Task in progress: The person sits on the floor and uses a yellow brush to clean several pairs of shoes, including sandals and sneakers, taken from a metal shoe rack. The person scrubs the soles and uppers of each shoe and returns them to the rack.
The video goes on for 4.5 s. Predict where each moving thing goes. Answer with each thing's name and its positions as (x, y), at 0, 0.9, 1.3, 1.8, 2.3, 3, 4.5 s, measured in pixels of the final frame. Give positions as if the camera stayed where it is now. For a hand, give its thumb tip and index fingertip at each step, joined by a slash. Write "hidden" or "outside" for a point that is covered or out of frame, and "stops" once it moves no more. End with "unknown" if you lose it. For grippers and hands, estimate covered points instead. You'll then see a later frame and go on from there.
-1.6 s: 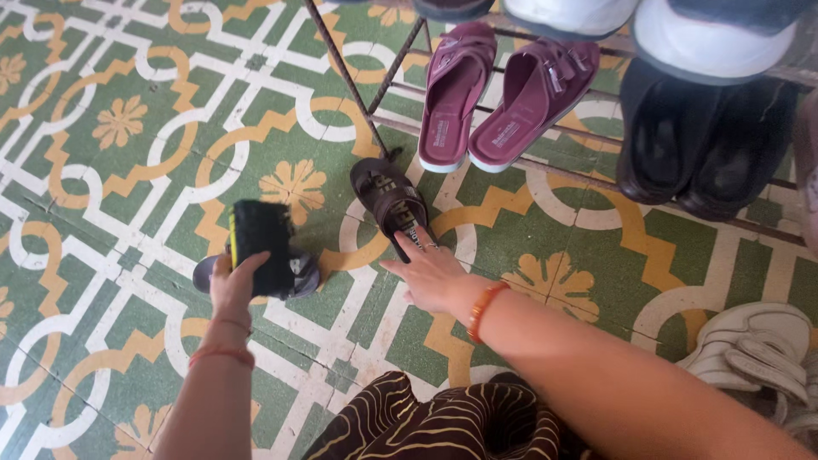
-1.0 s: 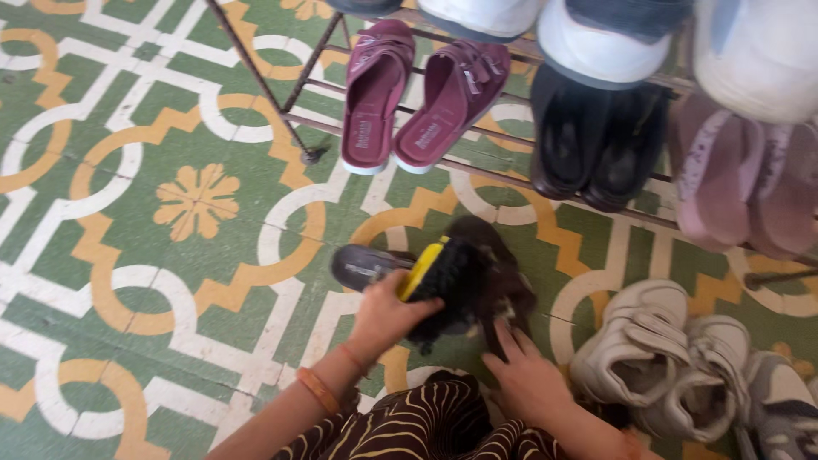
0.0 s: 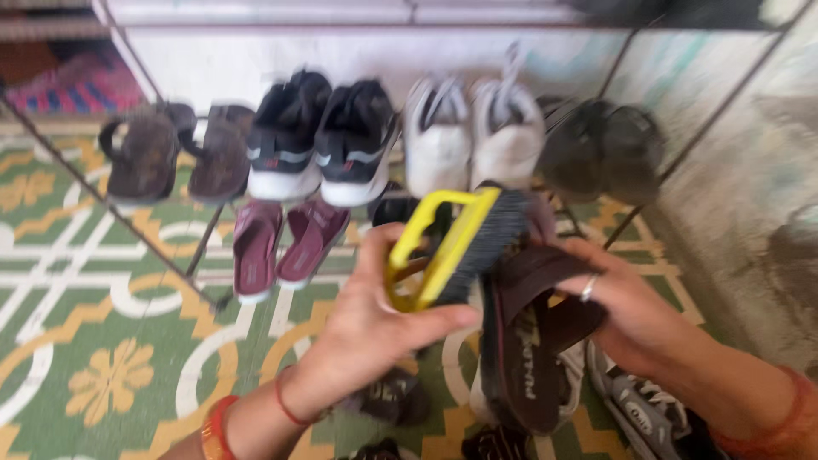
yellow scrub brush with black bristles: (460, 249) outside outside outside outside outside outside
dark brown Leader sandal: (530, 326) outside outside outside (779, 357) (707, 262) outside
left hand: (460, 319)/(416, 244) outside outside outside (755, 310)/(772, 279) (703, 256)/(716, 232) (810, 319)/outside
right hand: (561, 282)/(541, 249) outside outside outside outside outside outside

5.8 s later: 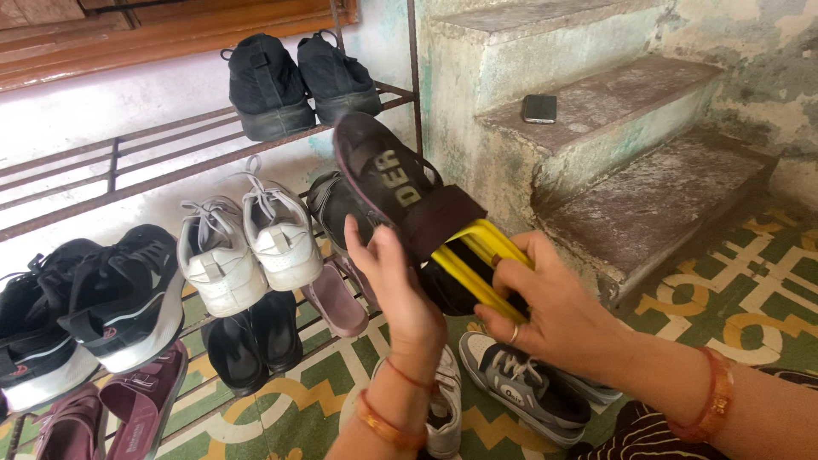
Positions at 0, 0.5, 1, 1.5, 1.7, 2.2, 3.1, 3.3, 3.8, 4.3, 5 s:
yellow scrub brush with black bristles: (479, 270) (489, 271) (456, 299) (479, 283) (490, 282) (473, 249) (437, 323) (401, 327) (329, 357) (248, 404) (309, 324)
dark brown Leader sandal: (406, 204) (406, 209) (348, 194) (384, 195) (323, 183) (343, 198) (131, 152) stops
dark brown Leader sandal: hidden hidden hidden hidden hidden hidden hidden outside outside outside (341, 405)
left hand: (382, 233)/(376, 204) (395, 235)/(424, 220) (364, 211)/(383, 194) (417, 215)/(370, 193) (339, 192)/(336, 184) (399, 215)/(311, 180) (211, 178)/(154, 160) (417, 270)/(394, 210) (325, 381)/(328, 346) (260, 361)/(258, 357) (320, 334)/(297, 299)
right hand: (483, 317)/(505, 295) (473, 309)/(488, 286) (461, 347)/(468, 300) (478, 337)/(487, 290) (478, 328)/(498, 289) (449, 294)/(475, 258) (438, 374)/(455, 337) (437, 356)/(417, 313) (342, 403)/(341, 341) outside (356, 417)/(369, 388)

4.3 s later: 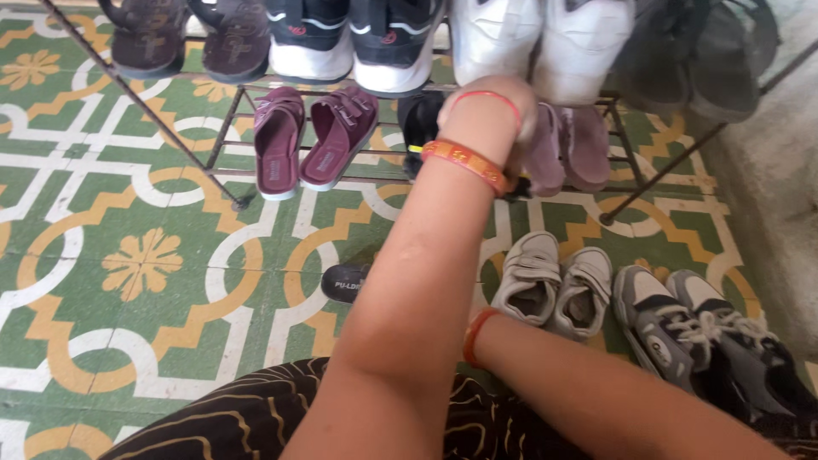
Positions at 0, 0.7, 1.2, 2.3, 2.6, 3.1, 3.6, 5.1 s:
yellow scrub brush with black bristles: (470, 172) (641, 134) outside outside outside outside outside outside
dark brown Leader sandal: (355, 285) (567, 238) (792, 233) outside outside outside outside outside
left hand: (512, 141)/(503, 136) (658, 155)/(643, 97) outside outside outside outside outside outside
right hand: (400, 301)/(409, 248) (566, 258)/(581, 243) (793, 254)/(791, 209) outside outside outside outside outside

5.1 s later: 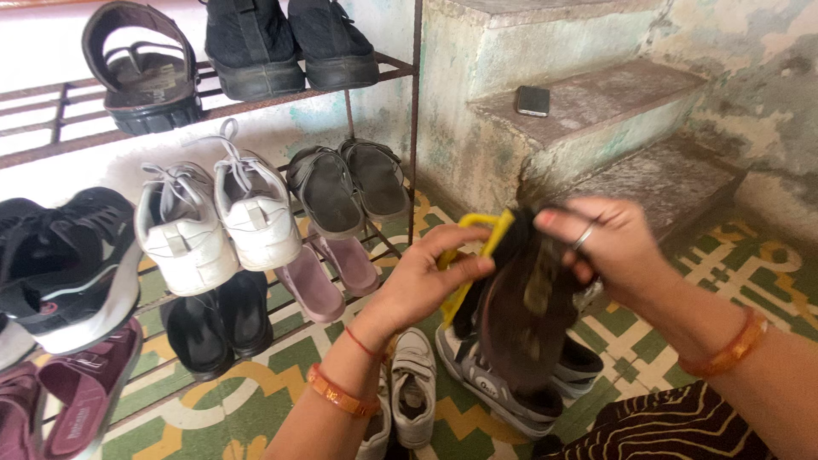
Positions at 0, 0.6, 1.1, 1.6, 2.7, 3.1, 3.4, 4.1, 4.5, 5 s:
yellow scrub brush with black bristles: (479, 266) (500, 255) (455, 266) (405, 202) outside outside outside (301, 244) (375, 245) (450, 268)
dark brown Leader sandal: (530, 300) (557, 253) (490, 200) (473, 217) (58, 99) (99, 119) (127, 124) hidden hidden (56, 111)
white velcro sneaker: (413, 387) (413, 387) (413, 387) hidden hidden hidden hidden (408, 388) (425, 388) (494, 296)
left hand: (485, 272)/(490, 240) (496, 254)/(497, 241) (423, 223)/(447, 220) (441, 195)/(400, 177) outside outside outside (307, 224)/(281, 217) (389, 237)/(363, 209) (469, 281)/(447, 259)
right hand: (549, 216)/(555, 234) (581, 202)/(597, 226) (527, 236)/(517, 237) (515, 241)/(505, 248) outside/(15, 133) (66, 205)/outside (109, 201)/(65, 140) (396, 416)/(406, 392) (410, 426)/(419, 419) (489, 240)/(476, 251)

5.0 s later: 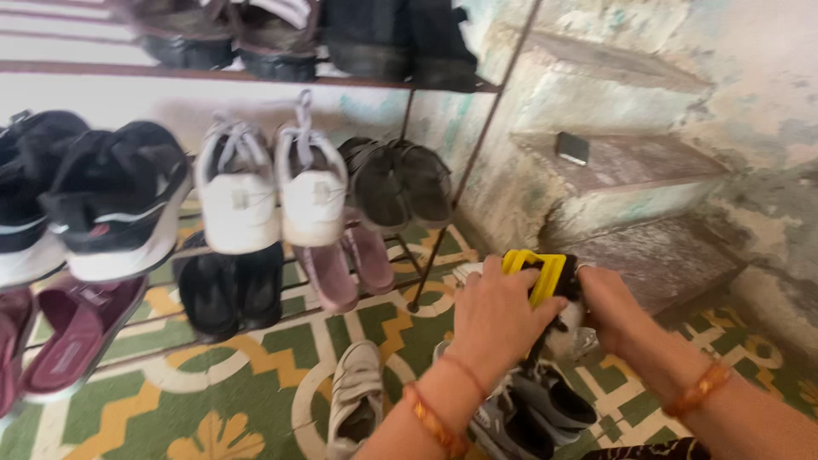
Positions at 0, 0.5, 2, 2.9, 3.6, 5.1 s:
yellow scrub brush with black bristles: (537, 284) (554, 238) (607, 228) (610, 249) (576, 280) (622, 230)
white velcro sneaker: (562, 326) (593, 299) (587, 292) (551, 266) (520, 233) (574, 328)
left hand: (560, 304)/(533, 273) (576, 262)/(546, 240) (514, 225)/(465, 214) (512, 240)/(544, 243) (500, 221)/(532, 214) (604, 325)/(552, 249)
right hand: (570, 266)/(550, 273) (625, 251)/(607, 269) (600, 253)/(625, 226) (604, 247)/(606, 243) (570, 310)/(595, 296) (602, 261)/(625, 261)

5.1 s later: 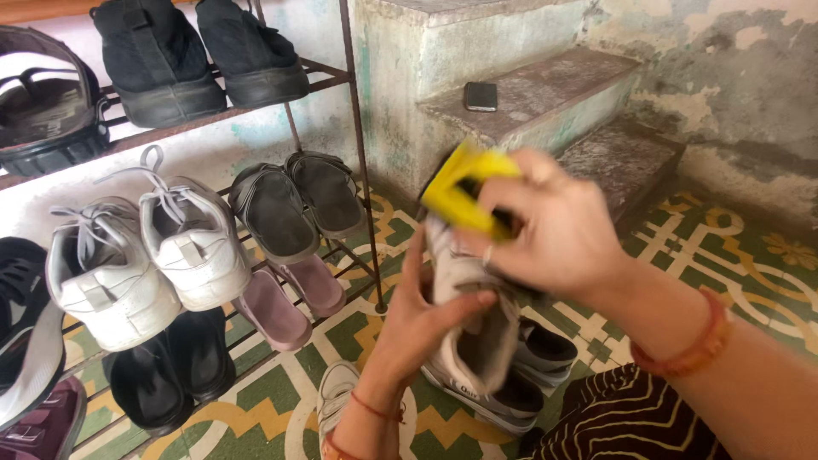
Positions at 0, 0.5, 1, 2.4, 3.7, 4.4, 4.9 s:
yellow scrub brush with black bristles: (476, 194) (491, 174) (464, 208) (473, 244) (478, 273) (436, 274) (510, 228)
white velcro sneaker: (470, 304) (492, 303) (493, 324) (476, 235) (388, 227) (389, 236) (423, 201)
left hand: (487, 296)/(436, 229) (511, 309)/(445, 230) (503, 302)/(451, 244) (507, 302)/(452, 237) (367, 209)/(390, 196) (381, 217)/(420, 209) (402, 195)/(388, 175)
right hand: (467, 231)/(490, 223) (475, 210)/(500, 195) (453, 248)/(476, 225) (483, 253)/(497, 230) (476, 272)/(486, 264) (450, 305)/(474, 275) (508, 219)/(510, 212)

